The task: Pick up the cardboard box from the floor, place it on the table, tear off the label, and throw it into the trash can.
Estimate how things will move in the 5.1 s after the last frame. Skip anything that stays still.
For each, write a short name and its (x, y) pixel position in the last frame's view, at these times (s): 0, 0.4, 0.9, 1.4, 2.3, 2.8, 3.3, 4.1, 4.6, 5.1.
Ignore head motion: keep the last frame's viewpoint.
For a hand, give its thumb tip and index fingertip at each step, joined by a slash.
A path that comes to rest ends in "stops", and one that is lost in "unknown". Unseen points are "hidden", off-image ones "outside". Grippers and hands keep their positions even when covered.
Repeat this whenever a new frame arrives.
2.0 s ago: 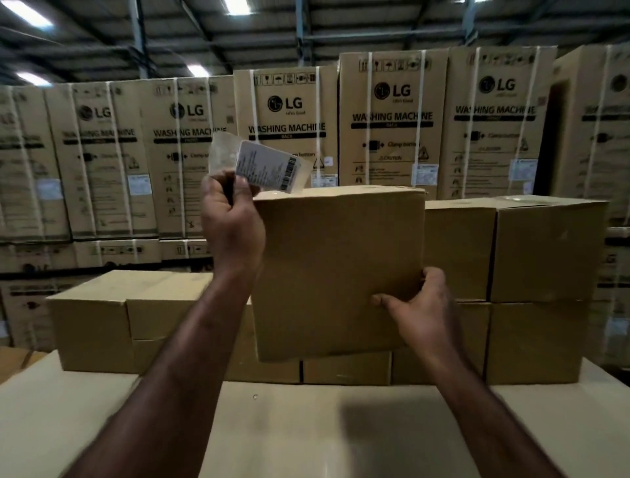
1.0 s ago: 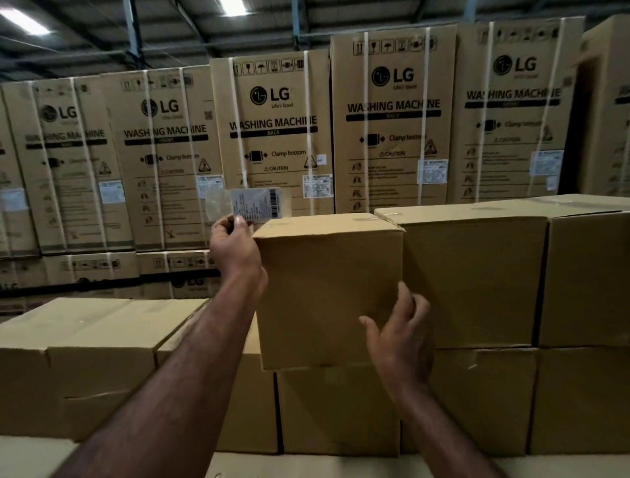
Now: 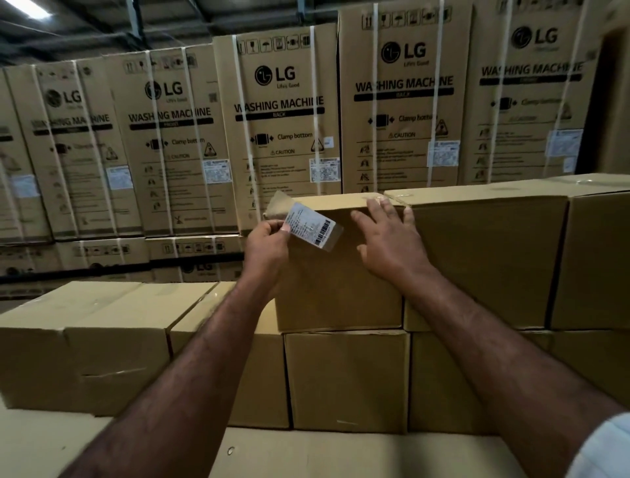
brown cardboard box: (340, 266) (319, 263) stops
white barcode label with tape: (309, 225) (335, 256) (460, 407) hidden hidden hidden hidden hidden hidden hidden
left hand: (284, 224)/(290, 223) (303, 254)/(309, 260) (433, 450)/(416, 442) unknown
right hand: (360, 241)/(355, 206) (337, 247)/(341, 247) outside unknown

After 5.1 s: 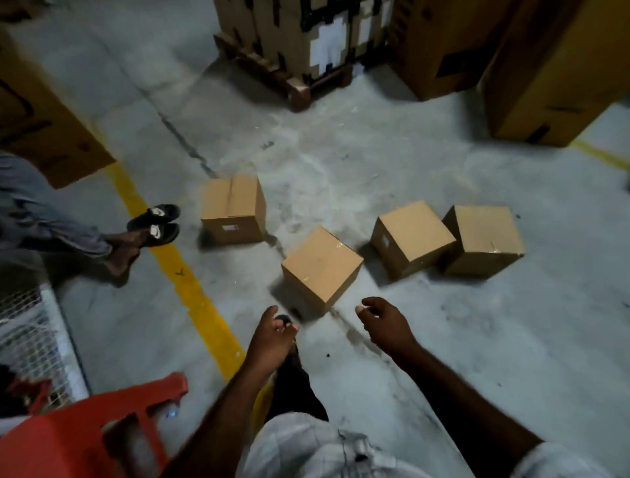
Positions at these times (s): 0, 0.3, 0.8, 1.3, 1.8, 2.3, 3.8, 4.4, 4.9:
brown cardboard box: (322, 270) (322, 270) (325, 269) (344, 250) (403, 177) (530, 246) hidden hidden hidden
left hand: (296, 323)/(278, 307) (282, 252)/(269, 245) (306, 254)/(295, 248) (329, 220)/(321, 218) (379, 120)/(371, 114) (512, 143)/(505, 129) unknown
right hand: (355, 310)/(360, 306) (330, 254)/(341, 256) (326, 264)/(332, 272) (364, 227)/(369, 233) (443, 122)/(454, 130) outside unknown

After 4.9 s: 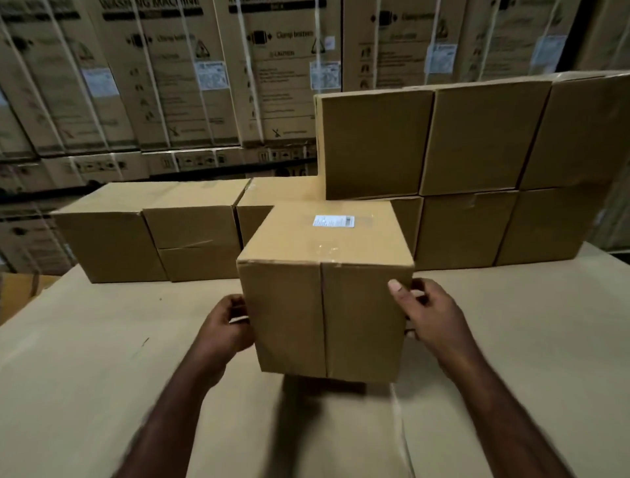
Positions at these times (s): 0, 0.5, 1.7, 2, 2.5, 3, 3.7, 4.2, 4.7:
brown cardboard box: (328, 288) (269, 330) (239, 360) stops
white barcode label with tape: (334, 221) (286, 268) (272, 292) (272, 292) (272, 292) (272, 293) (273, 293) (270, 291) (267, 285)
left hand: (250, 334)/(257, 304) (204, 281)/(208, 280) (232, 274)/(241, 267) (239, 273)/(250, 277) (260, 273)/(265, 269) (255, 270)/(260, 270) (269, 270)/(262, 279) (262, 253)/(257, 267) (252, 241)/(253, 245)
right hand: (393, 279)/(397, 286) (312, 342)/(316, 331) (286, 266)/(285, 267) (282, 270)/(280, 283) (281, 269)/(271, 273) (286, 267)/(281, 268) (282, 265)/(280, 269) (284, 247)/(282, 256) (262, 268)/(271, 243)

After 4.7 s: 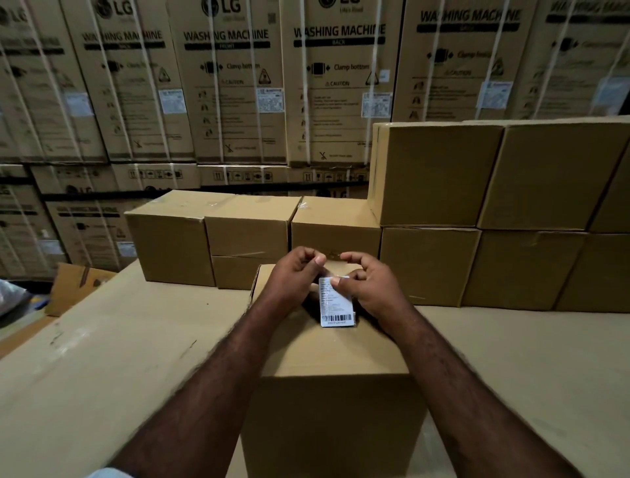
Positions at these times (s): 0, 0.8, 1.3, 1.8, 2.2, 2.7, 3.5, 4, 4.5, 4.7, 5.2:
brown cardboard box: (333, 372) (333, 372) (333, 372) (333, 372) (333, 372) (333, 372) (333, 372) (332, 380) (301, 193) (307, 173) (314, 158)
white barcode label with tape: (337, 302) (337, 297) (304, 251) (309, 256) (310, 259) (308, 258) (306, 260) (283, 266) (231, 151) (250, 159) (276, 156)
left hand: (325, 256)/(323, 260) (338, 306)/(340, 297) (314, 255)/(316, 255) (316, 261)/(319, 259) (316, 262)/(319, 259) (316, 260)/(316, 258) (312, 259)/(313, 265) (291, 259)/(289, 264) (240, 152)/(232, 155) (254, 162)/(245, 169) (281, 159)/(272, 164)
right hand: (332, 284)/(340, 260) (353, 253)/(346, 260) (321, 322)/(323, 313) (285, 347)/(315, 308) (283, 334)/(313, 301) (287, 332)/(316, 299) (338, 331)/(354, 321) (378, 301)/(400, 306) (362, 192)/(387, 170) (361, 192)/(387, 172) (359, 178)/(378, 165)

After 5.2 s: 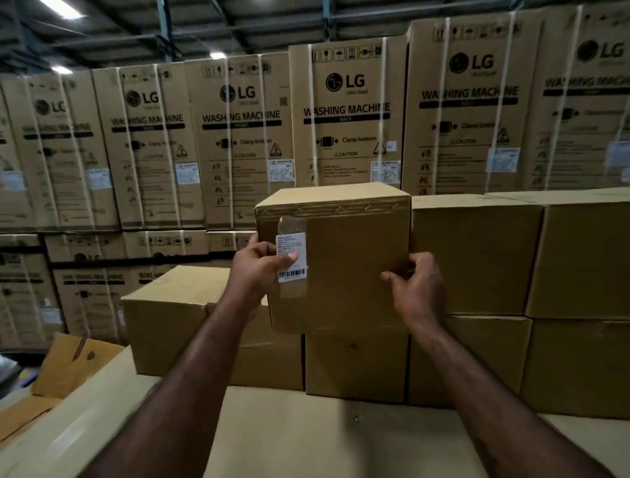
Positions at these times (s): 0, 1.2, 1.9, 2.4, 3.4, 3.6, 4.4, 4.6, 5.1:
brown cardboard box: (336, 261) (347, 255) (349, 259) (349, 259) hidden hidden hidden hidden hidden
white barcode label with tape: (291, 257) (313, 256) (328, 298) (418, 402) hidden hidden hidden hidden hidden
left hand: (297, 257)/(287, 262) (319, 251)/(314, 255) (324, 289)/(331, 293) (415, 413)/(422, 422) unknown
right hand: (385, 272)/(406, 257) (394, 268)/(406, 254) (344, 305)/(340, 303) (461, 436)/(455, 447) unknown

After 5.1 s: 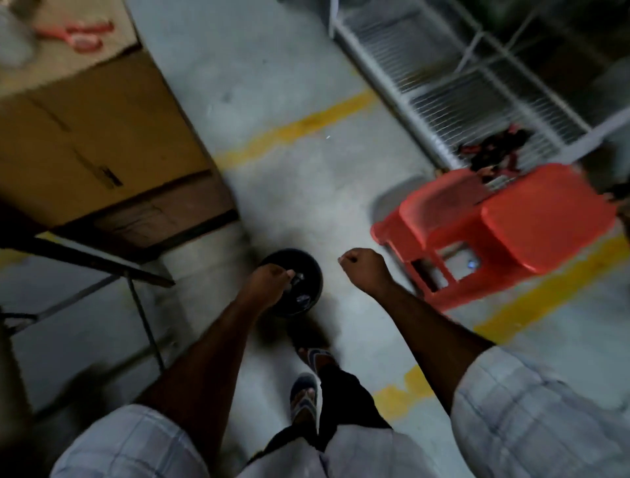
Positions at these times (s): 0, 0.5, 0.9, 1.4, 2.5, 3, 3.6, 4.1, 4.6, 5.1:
left hand: (292, 270)/(289, 287) (486, 378)/(465, 384) outside outside outside outside outside unknown
right hand: (341, 260)/(340, 267) (594, 426)/(567, 431) outside outside outside outside outside unknown

